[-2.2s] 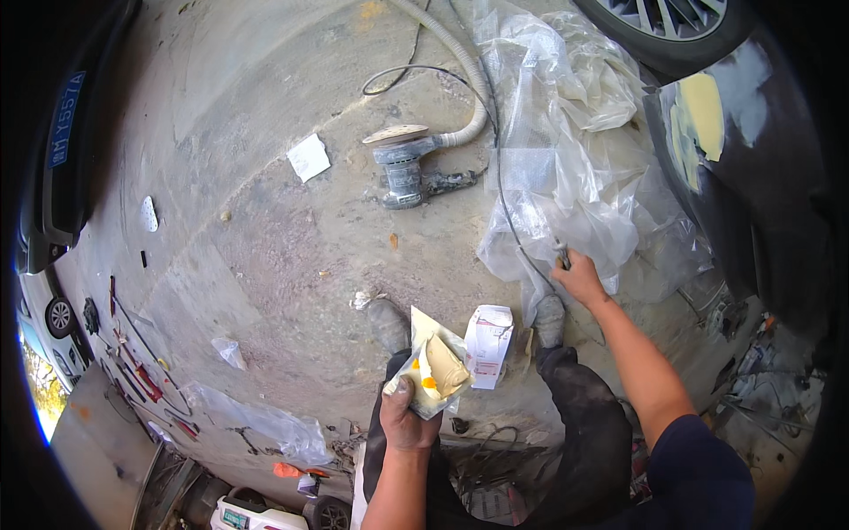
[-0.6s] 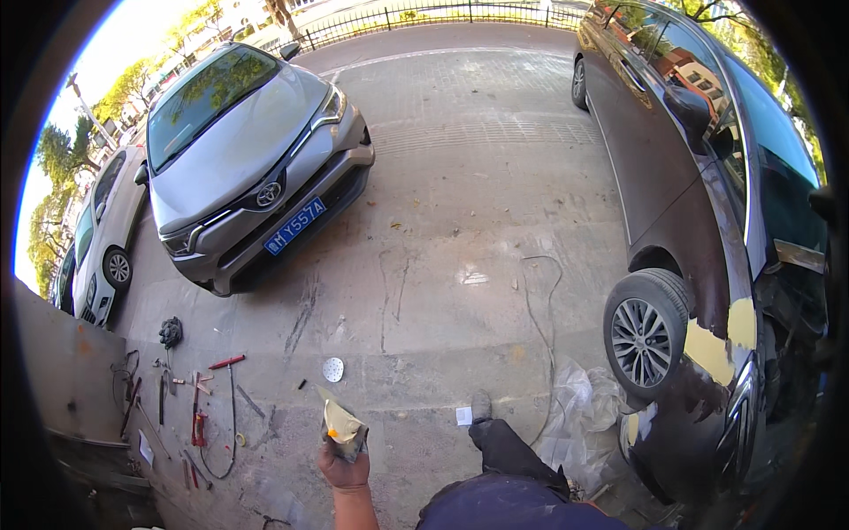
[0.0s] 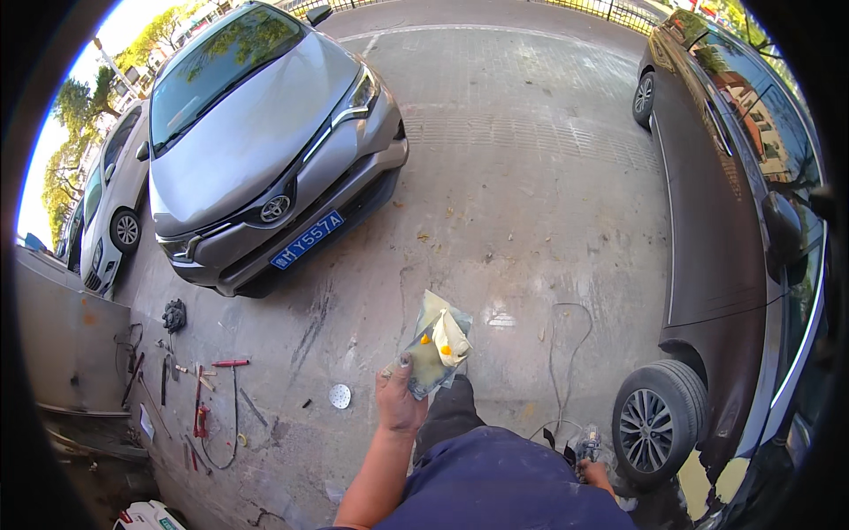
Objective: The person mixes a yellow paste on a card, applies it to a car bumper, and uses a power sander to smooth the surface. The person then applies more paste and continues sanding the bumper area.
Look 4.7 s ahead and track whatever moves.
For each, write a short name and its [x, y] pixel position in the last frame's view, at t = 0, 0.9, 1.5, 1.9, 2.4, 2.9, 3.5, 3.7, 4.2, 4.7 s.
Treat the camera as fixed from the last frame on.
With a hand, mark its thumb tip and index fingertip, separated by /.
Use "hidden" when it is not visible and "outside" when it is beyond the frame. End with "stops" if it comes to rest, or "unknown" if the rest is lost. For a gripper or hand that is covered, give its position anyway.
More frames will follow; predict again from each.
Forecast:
mixing card with yellow paste and spreader: [438, 344] [446, 97] [497, 20] [497, 20] outside outside outside outside [623, 6] [658, 19]
gray power sander with hose and cord: [586, 448] [582, 209] [588, 111] [586, 76] [587, 53] [601, 45] [616, 42] [620, 44] [644, 46] [667, 57]
left hand: [402, 356]/[419, 348] [433, 92]/[439, 95] [488, 16]/[491, 19] [490, 16]/[492, 18] outside outside outside outside [620, 3]/[621, 6] [656, 16]/[658, 18]
right hand: [578, 460]/[578, 465] [574, 252]/[573, 257] [574, 148]/[575, 153] [585, 107]/[585, 108] [584, 78]/[583, 78] [597, 62]/[597, 64] [609, 54]/[609, 55] [613, 54]/[613, 56] [636, 53]/[635, 55] [653, 57]/[651, 57]

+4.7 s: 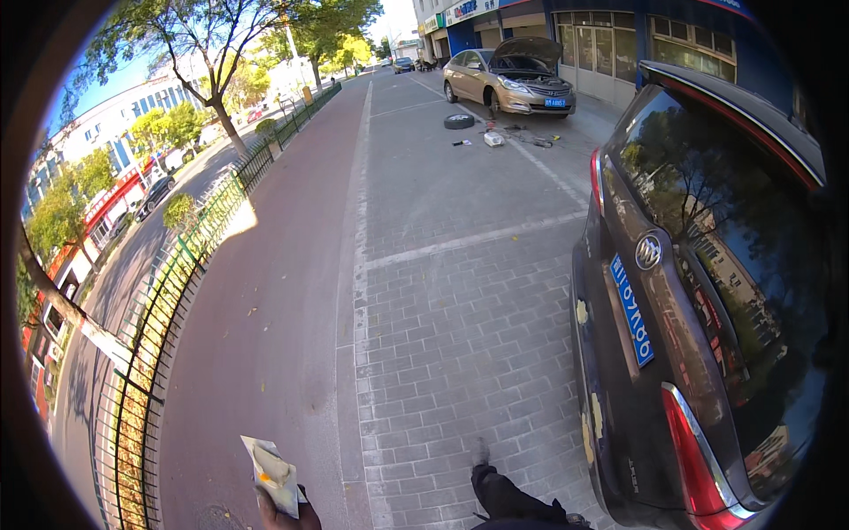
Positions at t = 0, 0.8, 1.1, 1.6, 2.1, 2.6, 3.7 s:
mixing card with yellow paste and spreader: [273, 474] [354, 209] [379, 162] [410, 130] [441, 107] [469, 100] [500, 91]
gray power sander with hose and cord: [595, 471] [536, 332] [533, 283] [527, 228] [527, 183] [540, 172] [526, 111]
left hand: [255, 489]/[260, 473] [340, 215]/[345, 213] [367, 165]/[371, 165] [401, 132]/[404, 133] [434, 108]/[438, 109] [462, 100]/[466, 102] [495, 90]/[497, 93]
right hand: [569, 515]/[573, 518] [526, 329]/[527, 336] [515, 276]/[517, 281] [524, 229]/[523, 232] [521, 181]/[522, 184] [532, 174]/[534, 175] [527, 110]/[529, 114]

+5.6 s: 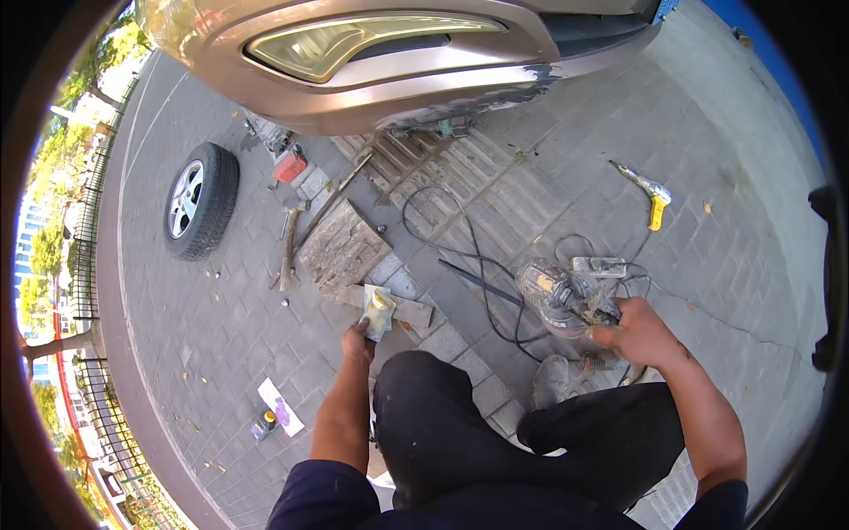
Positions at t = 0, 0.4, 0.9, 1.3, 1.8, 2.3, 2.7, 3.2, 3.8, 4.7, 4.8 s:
gray power sander with hose and cord: [550, 290] [567, 314] [528, 335] [483, 337] [471, 335] [476, 332] [477, 329] [488, 287] [644, 244] [620, 91] [617, 89]
left hand: [363, 315]/[367, 312] [462, 322]/[476, 328] [528, 341]/[534, 337] [482, 351]/[487, 346] [470, 356]/[477, 354] [476, 355]/[482, 352] [478, 351]/[484, 350] [507, 339]/[487, 309] [521, 236]/[536, 171] unknown
right hand: [588, 339]/[595, 326] [591, 357]/[605, 352] [594, 345]/[602, 352] [630, 288]/[636, 287] [626, 273]/[630, 274] [625, 271]/[629, 274] [623, 270]/[622, 270] [605, 318]/[610, 302] [620, 277]/[616, 282] [616, 124]/[614, 139] [613, 121]/[611, 135]

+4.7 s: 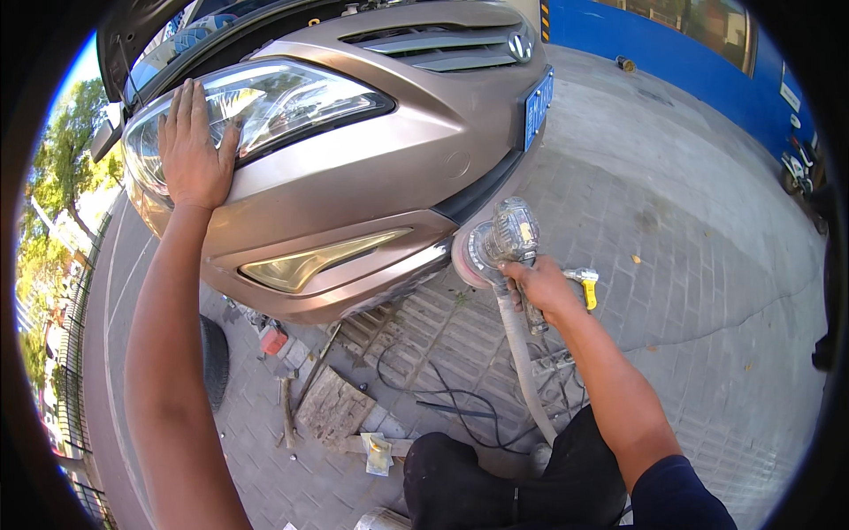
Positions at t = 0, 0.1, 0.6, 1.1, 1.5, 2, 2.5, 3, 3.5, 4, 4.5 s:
gray power sander with hose and cord: [500, 238] [498, 238] [499, 235] [497, 237] [456, 261] [474, 251] [492, 247] [499, 243] [499, 244] [468, 301] [466, 298]
right hand: [503, 267]/[506, 277] [500, 266]/[503, 276] [498, 261]/[505, 276] [496, 263]/[504, 278] [465, 293]/[477, 306] [476, 282]/[487, 297] [492, 279]/[499, 293] [495, 277]/[501, 291] [496, 277]/[500, 288] [459, 335]/[458, 330] [452, 332]/[451, 327]

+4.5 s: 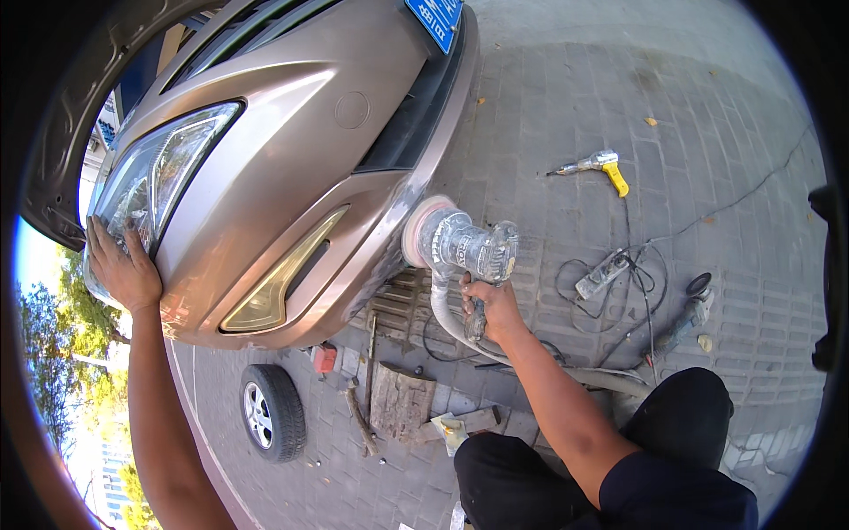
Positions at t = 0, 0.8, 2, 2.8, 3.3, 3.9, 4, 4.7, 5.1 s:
gray power sander with hose and cord: [466, 244] [470, 231] [465, 253] [453, 265] [443, 272] [437, 277] [443, 277] [438, 281] [422, 299]
right hand: [466, 289]/[464, 283] [471, 276]/[469, 270] [462, 297]/[463, 290] [452, 310]/[454, 301] [442, 318]/[444, 309] [437, 324]/[440, 316] [441, 322]/[444, 314] [439, 328]/[440, 319] [428, 343]/[427, 328]

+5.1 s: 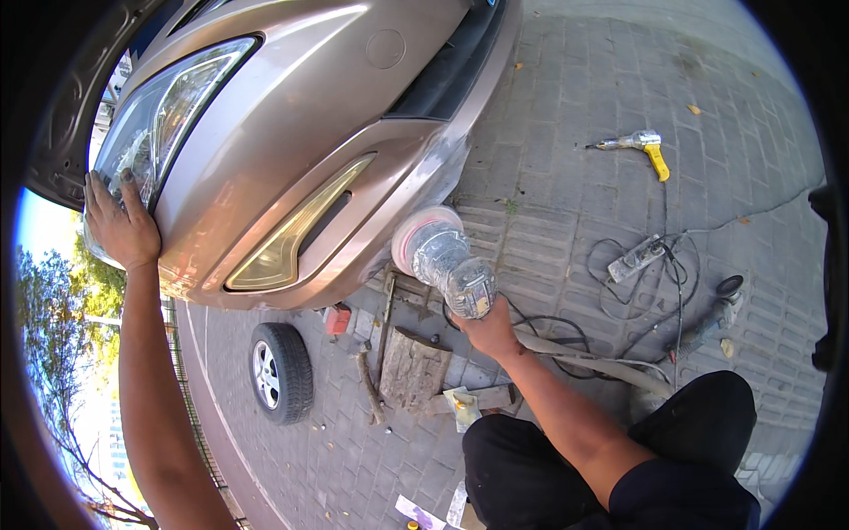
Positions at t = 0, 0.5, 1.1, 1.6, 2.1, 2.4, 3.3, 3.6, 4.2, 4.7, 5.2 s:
gray power sander with hose and cord: [448, 264] [451, 260] [439, 273] [432, 278] [435, 284] [433, 286] [407, 304] [401, 309] [396, 316] [441, 268] [466, 243]
right hand: [450, 312]/[451, 295] [453, 309]/[455, 294] [443, 320]/[445, 303] [437, 324]/[440, 306] [437, 325]/[441, 310] [437, 331]/[441, 312] [419, 347]/[425, 321] [416, 349]/[421, 318] [422, 351]/[426, 332] [457, 309]/[459, 286] [469, 294]/[475, 275]

